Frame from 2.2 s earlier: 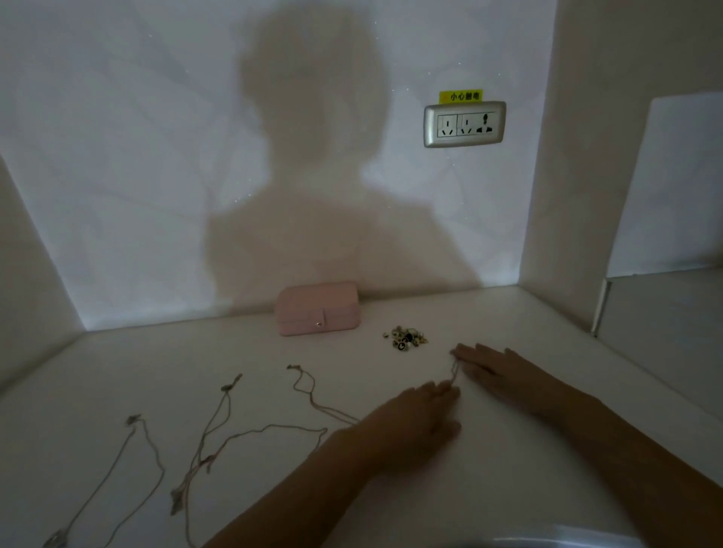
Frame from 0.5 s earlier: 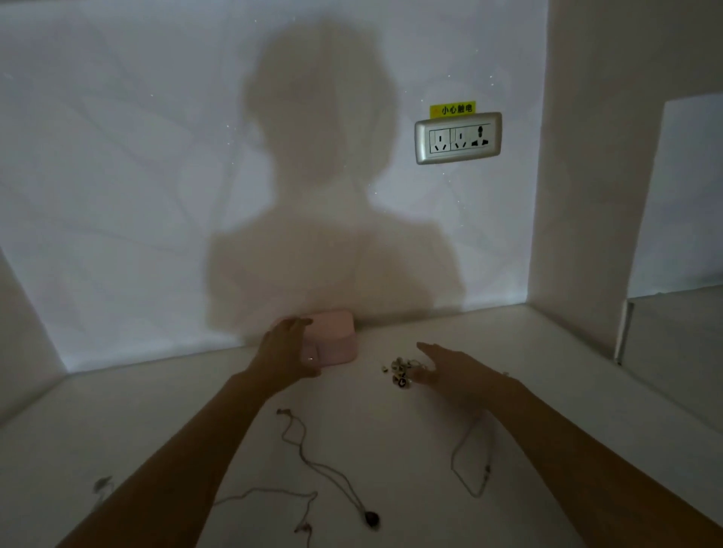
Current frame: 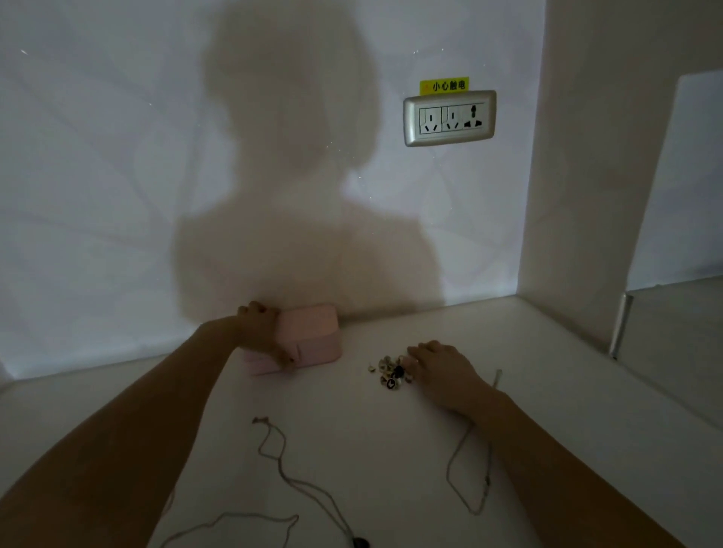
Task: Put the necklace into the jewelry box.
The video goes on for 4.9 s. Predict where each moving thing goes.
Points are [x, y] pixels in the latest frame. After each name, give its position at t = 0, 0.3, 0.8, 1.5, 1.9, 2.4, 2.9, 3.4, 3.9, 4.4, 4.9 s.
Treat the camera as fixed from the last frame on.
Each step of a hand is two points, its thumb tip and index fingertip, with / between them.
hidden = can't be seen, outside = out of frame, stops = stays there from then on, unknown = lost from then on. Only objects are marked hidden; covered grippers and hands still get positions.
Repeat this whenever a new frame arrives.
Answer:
pink jewelry box: [296, 338] [303, 340] [314, 334] outside outside outside outside outside outside outside outside
left hand: [295, 362]/[273, 307] [298, 362]/[273, 312] [325, 367]/[279, 305] outside/[419, 461] outside/[469, 546] outside/[461, 538] [386, 507]/[399, 475] outside/[303, 528] outside/[284, 518] [267, 461]/[278, 456] [277, 460]/[277, 450]
right hand: [411, 363]/[406, 350] [410, 360]/[405, 350] [396, 355]/[416, 309] outside outside outside outside outside outside [385, 495]/[421, 399] [383, 529]/[383, 457]

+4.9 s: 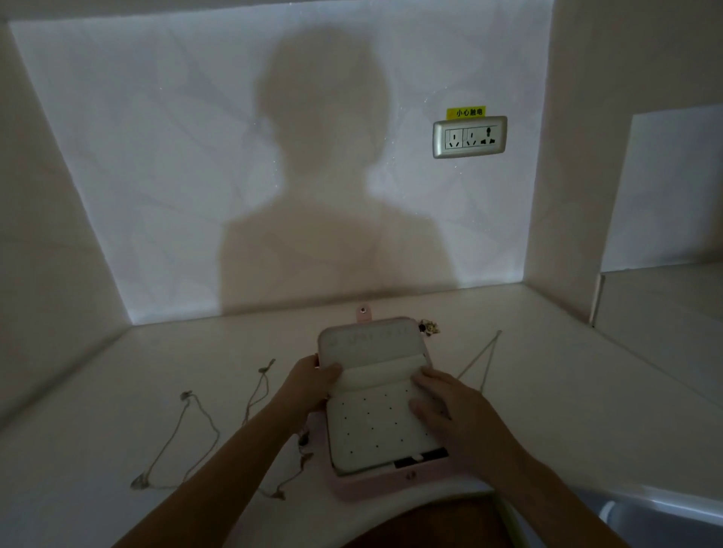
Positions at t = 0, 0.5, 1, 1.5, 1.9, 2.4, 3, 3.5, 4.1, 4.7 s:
pink jewelry box: [381, 407] [389, 412] [394, 413] [394, 412] [394, 409] [393, 408] [392, 406] [391, 399] stops
short thin silver chain: [482, 362] [482, 362] [482, 362] [478, 368] [477, 344] [434, 293] [365, 275] [344, 305] [355, 326] [354, 335]
left hand: [340, 365]/[337, 365] [371, 376]/[357, 342] [375, 375]/[367, 351] [379, 372]/[374, 357] [378, 367]/[374, 363] [380, 365]/[375, 360] [379, 365]/[373, 359] [371, 363]/[372, 351] stops
right hand: [411, 395]/[411, 363] [412, 402]/[410, 369] [493, 339]/[488, 327] [501, 332]/[499, 331] [481, 301]/[478, 298] [458, 254]/[447, 247] [381, 229]/[375, 222] [358, 256]/[355, 250] [359, 308]/[353, 300] [359, 313]/[356, 319]

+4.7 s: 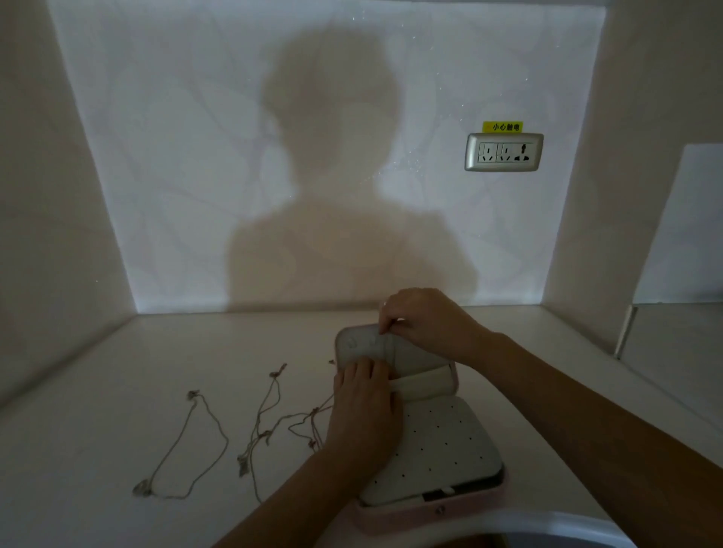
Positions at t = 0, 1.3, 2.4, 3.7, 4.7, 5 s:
pink jewelry box: [418, 424] [420, 427] [427, 445] [427, 435] stops
short thin silver chain: [390, 353] [394, 355] [412, 365] stops
necklace with small silver pendant: [262, 417] hidden [260, 414] [330, 324] [396, 285] [422, 275]
left hand: [394, 386]/[392, 372] [386, 391]/[396, 385] [271, 376]/[255, 386] [250, 295]/[236, 317] [366, 358]/[375, 365] [393, 387]/[392, 385]
right hand: [386, 326]/[382, 332] [399, 342]/[391, 329] [422, 356]/[414, 359] [418, 282]/[413, 293] [408, 175]/[391, 183] [409, 175]/[394, 184]

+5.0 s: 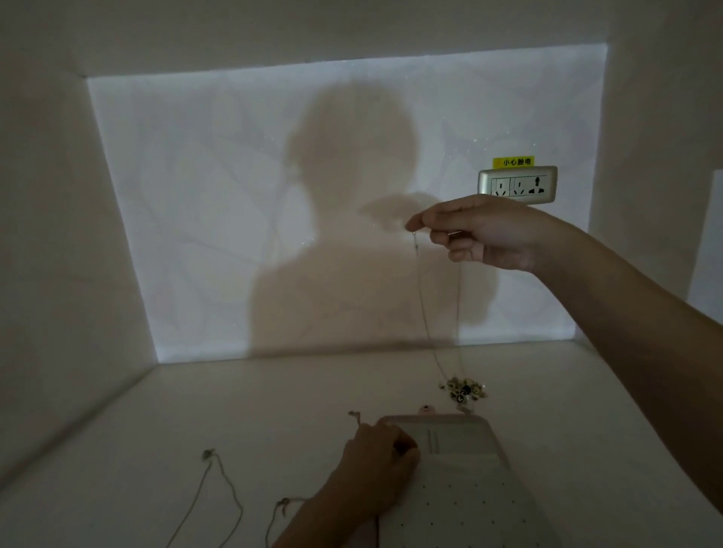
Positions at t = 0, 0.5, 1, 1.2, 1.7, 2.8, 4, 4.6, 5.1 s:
pink jewelry box: [458, 494] [460, 490] [471, 488] [471, 487] [470, 490] [473, 492] [471, 497] [474, 505] [478, 520]
necklace with small silver pendant: [441, 328] [426, 348] [420, 338] [426, 345] [425, 370] [420, 420] [419, 417] [416, 447] [416, 447]
left hand: [418, 443]/[417, 440] [429, 459]/[412, 439] [434, 452]/[415, 442] [434, 449]/[413, 444] [427, 443]/[410, 443] [424, 440]/[415, 436] [424, 436]/[415, 440] [397, 410]/[394, 408] [346, 469]/[335, 461]
right hand: [421, 221]/[406, 231] [411, 239]/[408, 255] [407, 220]/[398, 232] [410, 230]/[402, 241] [417, 280]/[410, 290] [415, 390]/[415, 390] [417, 385]/[421, 385] [434, 383]/[433, 388] [432, 404]/[432, 404]

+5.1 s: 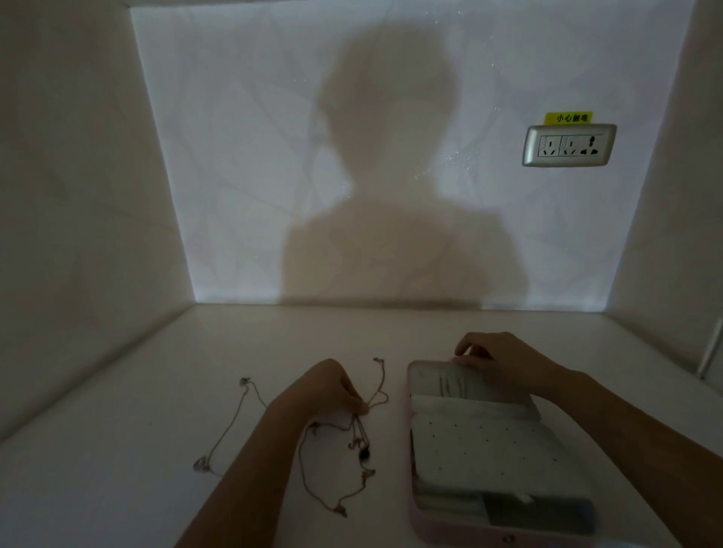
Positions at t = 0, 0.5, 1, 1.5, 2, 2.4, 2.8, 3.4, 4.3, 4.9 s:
pink jewelry box: [495, 458] [488, 460] [488, 460] [488, 460] [488, 460] [488, 460] [493, 458] [493, 446] [497, 441] [498, 440]
necklace with black pendant: [367, 409] [367, 409] [358, 416] [359, 387] [375, 328] [444, 324] [493, 303] [453, 312] [452, 301] [454, 321]
left hand: [370, 406]/[359, 399] [343, 415]/[343, 397] [338, 403]/[335, 398] [356, 326]/[363, 349] [320, 309]/[321, 324] [406, 343]/[422, 350] [443, 397]/[422, 386] [437, 382]/[426, 382] [443, 375]/[431, 372] [444, 376]/[431, 376]
right hand: [456, 357]/[455, 358] [394, 356]/[381, 354] [362, 391]/[365, 387] [366, 313]/[368, 319] [424, 273]/[419, 288] [450, 233]/[441, 241] [469, 223]/[461, 232] [434, 228]/[429, 237] [432, 213]/[429, 219] [439, 265]/[435, 262]

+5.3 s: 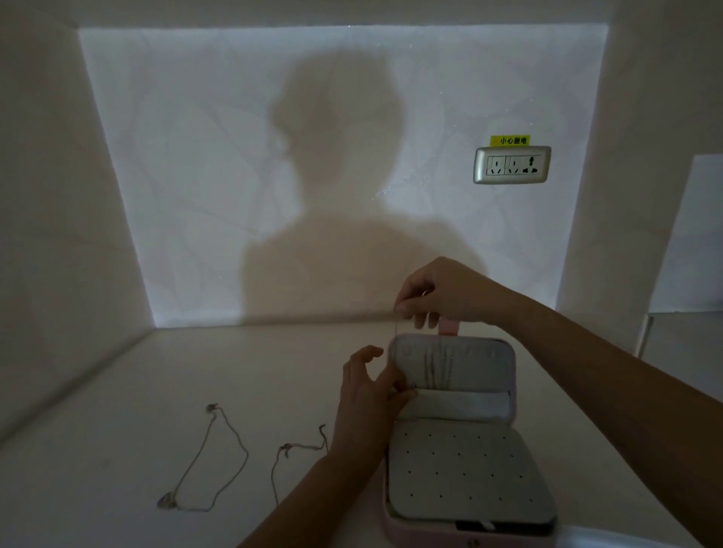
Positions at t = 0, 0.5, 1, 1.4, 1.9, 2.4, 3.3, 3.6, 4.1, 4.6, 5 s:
pink jewelry box: [463, 443] [461, 443] [458, 444] [459, 446] [454, 454] [458, 473] [459, 484] stops
necklace with black pendant: [411, 350] [408, 364] [404, 368] [405, 372] [392, 398] stops
necklace with silver heart pendant: [210, 461] [210, 461] [210, 461] [210, 461] [210, 461] [210, 461] [207, 479] [206, 488] [186, 480] [226, 460] [327, 369]
left hand: [411, 387]/[399, 382] [410, 387]/[398, 381] [408, 385]/[396, 380] [408, 389]/[398, 387] [396, 392]/[387, 392] [308, 387]/[304, 382] [175, 480]/[168, 474] [175, 465]/[167, 482] [216, 382]/[213, 415] [186, 324]/[184, 357] [249, 315]/[252, 324]
right hand: [398, 306]/[397, 308] [395, 338]/[401, 340] [401, 341]/[398, 347] [415, 387]/[411, 389] [411, 390]/[408, 383] [399, 408]/[398, 403] [398, 408]/[398, 406] [390, 411]/[387, 401] [235, 487]/[226, 443] [286, 380]/[289, 414] [397, 347]/[406, 368]

